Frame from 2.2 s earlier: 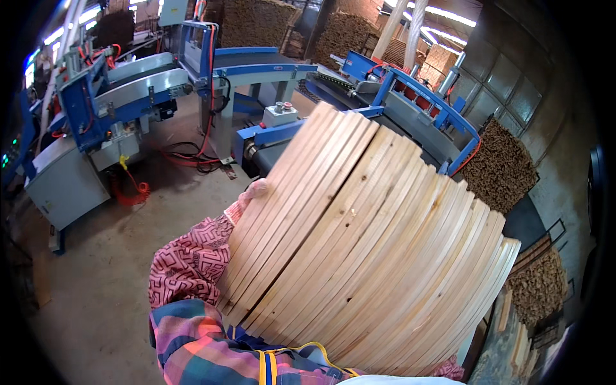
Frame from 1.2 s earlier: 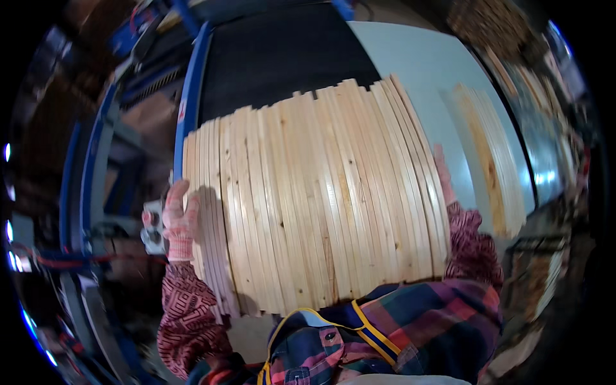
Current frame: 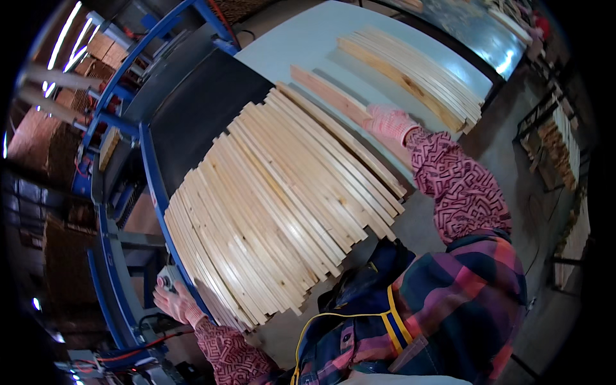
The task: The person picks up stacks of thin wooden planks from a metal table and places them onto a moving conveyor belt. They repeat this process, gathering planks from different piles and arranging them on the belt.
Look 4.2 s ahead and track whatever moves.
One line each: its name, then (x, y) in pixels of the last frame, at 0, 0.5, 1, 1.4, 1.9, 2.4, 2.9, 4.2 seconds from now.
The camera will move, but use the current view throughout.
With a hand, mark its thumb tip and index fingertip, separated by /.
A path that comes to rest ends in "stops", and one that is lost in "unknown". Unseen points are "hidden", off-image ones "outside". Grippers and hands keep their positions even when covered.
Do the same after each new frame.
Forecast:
wide bundle of thin wooden planks: (279, 207) (279, 207) (272, 203) (192, 101) (192, 101) (192, 101) hidden hidden
small bunch of pinkish wooden planks: (351, 109) (389, 76) (403, 85) (403, 85) (403, 85) (403, 85) hidden hidden
left hand: (177, 285)/(157, 285) (172, 294)/(157, 293) (173, 289)/(158, 290) (193, 274)/(171, 274) (428, 192)/(416, 176) (499, 165)/(497, 157) (517, 129)/(519, 132) (528, 55)/(526, 55)
right hand: (364, 124)/(373, 115) (394, 97)/(391, 72) (322, 148)/(324, 120) (340, 157)/(338, 141) (444, 207)/(432, 194) (500, 168)/(494, 162) (524, 146)/(522, 149) (537, 67)/(535, 68)

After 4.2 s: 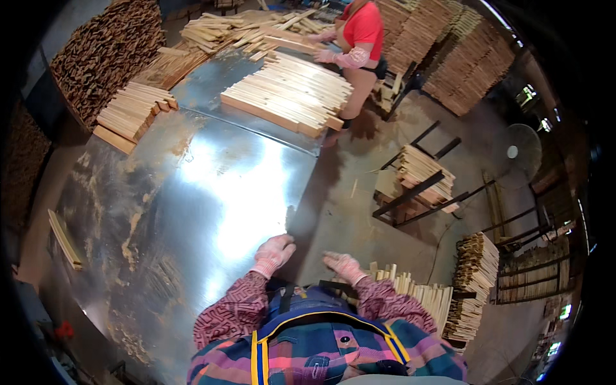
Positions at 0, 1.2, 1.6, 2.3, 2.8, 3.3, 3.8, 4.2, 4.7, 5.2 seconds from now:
large stack of thin wooden planks: (287, 92) (281, 86) (280, 93) (277, 99) (272, 119) (269, 110) (289, 96) (287, 67) (275, 69) (292, 90)
left hand: (293, 247)/(290, 241) (292, 129)/(270, 130) (291, 124)/(268, 123) (273, 146)/(262, 165) (255, 171)/(245, 186) (225, 99)/(210, 112) (260, 104)/(249, 115) (262, 45)/(240, 50) (259, 64)/(251, 66) (289, 104)/(285, 111)
right hand: (324, 262)/(324, 255) (304, 63)/(306, 60) (300, 65)/(308, 67) (281, 74)/(286, 74) (275, 93)/(269, 93) (272, 94)/(267, 100) (279, 82)/(283, 84) (276, 33)/(268, 36) (284, 74)/(274, 69) (298, 81)/(289, 89)

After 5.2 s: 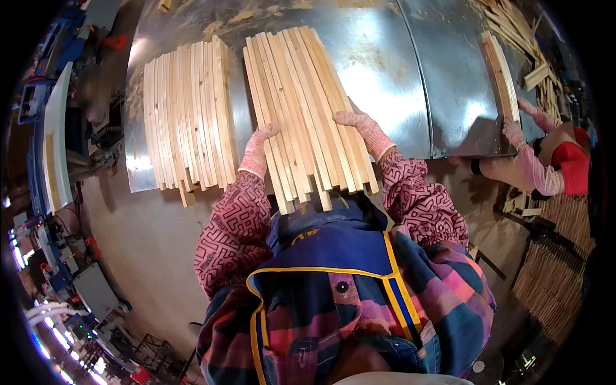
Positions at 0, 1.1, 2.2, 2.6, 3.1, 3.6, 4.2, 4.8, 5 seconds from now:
large stack of thin wooden planks: (306, 116) (189, 119) (156, 164) (119, 215) (75, 238) (60, 235) (49, 207) (41, 198) (44, 197)
left hand: (273, 126)/(278, 123) (164, 136)/(158, 127) (136, 153)/(146, 148) (110, 205)/(120, 188) (71, 242)/(66, 227) (60, 249)/(59, 241) (49, 201)/(49, 194) (40, 193)/(39, 189) (39, 195)/(38, 190)
right hand: (338, 115)/(338, 105) (225, 121)/(244, 105) (190, 188)/(195, 182) (155, 247)/(156, 232) (98, 234)/(98, 227) (60, 224)/(60, 218) (47, 212)/(50, 208) (40, 194)/(42, 187) (44, 189)/(47, 181)

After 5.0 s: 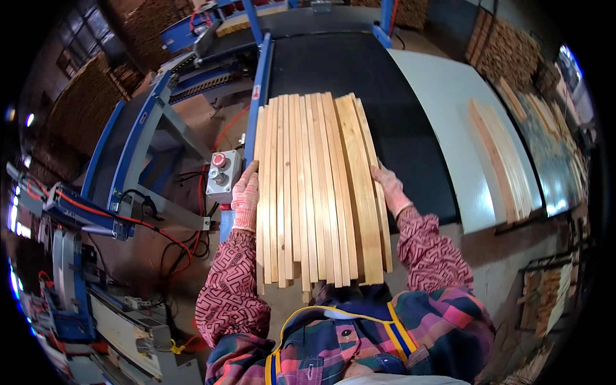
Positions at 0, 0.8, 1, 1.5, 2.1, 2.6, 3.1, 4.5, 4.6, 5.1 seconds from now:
large stack of thin wooden planks: (318, 191) (305, 186) (329, 187) (344, 176) (350, 170) (350, 176) stops
small bunch of pale wooden planks: hidden hidden hidden (501, 160) (501, 160) (496, 153) (454, 160) (478, 171) (476, 175) (473, 174)
left hand: (254, 174)/(253, 162) (258, 187)/(252, 166) (299, 190)/(281, 152) (374, 166)/(362, 143) (398, 167)/(384, 145) (396, 164)/(382, 145) (394, 166)/(378, 148) (242, 177)/(219, 164) (237, 176)/(220, 164) (226, 179)/(205, 166)
right hand: (368, 170)/(369, 161) (344, 164)/(333, 167) (386, 170)/(366, 171) (432, 163)/(431, 155) (434, 164)/(432, 146) (493, 176)/(504, 164) (452, 179)/(462, 169) (481, 190)/(486, 192) (477, 189)/(483, 191) (475, 190)/(480, 191)

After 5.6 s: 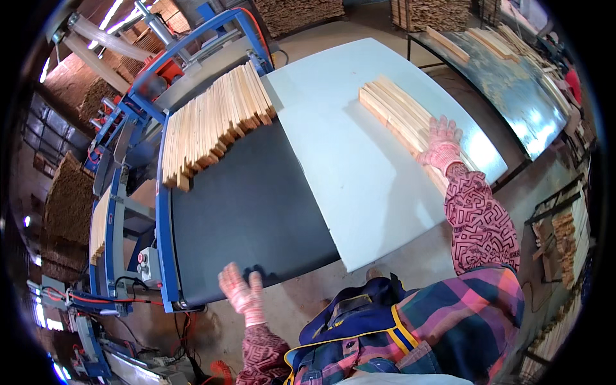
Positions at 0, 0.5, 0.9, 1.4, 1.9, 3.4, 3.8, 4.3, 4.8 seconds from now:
small bunch of pale wooden planks: (409, 130) (414, 155) stops
left hand: (254, 276)/(232, 265) (366, 261)/(351, 240) (373, 314)/(364, 298) (430, 311)/(428, 298) (500, 289)/(499, 278) (524, 210)/(521, 208) (545, 205)/(545, 206) (528, 193)/(525, 193) (539, 191)/(537, 192)
right hand: (424, 159)/(436, 119) (417, 168)/(434, 133) (386, 266)/(381, 234) (445, 317)/(439, 302) (504, 297)/(503, 291) (546, 253)/(543, 256) (556, 226)/(555, 223) (536, 255)/(532, 257) (546, 222)/(543, 227)

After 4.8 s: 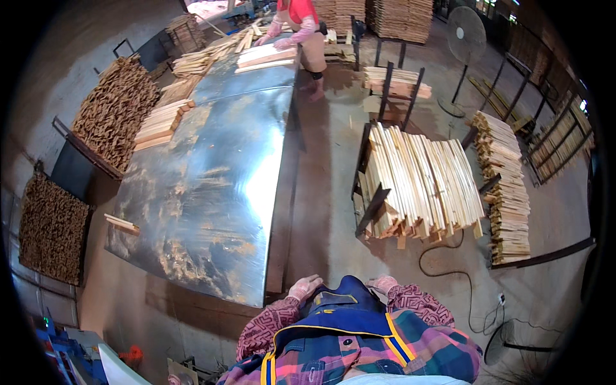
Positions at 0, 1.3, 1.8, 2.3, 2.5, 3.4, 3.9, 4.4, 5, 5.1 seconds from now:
left hand: (319, 284)/(320, 279) (314, 286)/(318, 278) (317, 299)/(321, 289) (307, 363)/(308, 358) (320, 361)/(320, 356) outside outside outside outside outside
right hand: (366, 289)/(370, 286) (377, 219)/(373, 216) (374, 283)/(372, 279) (378, 329)/(383, 320) (377, 334)/(375, 323) (406, 360)/(405, 353) outside outside outside outside

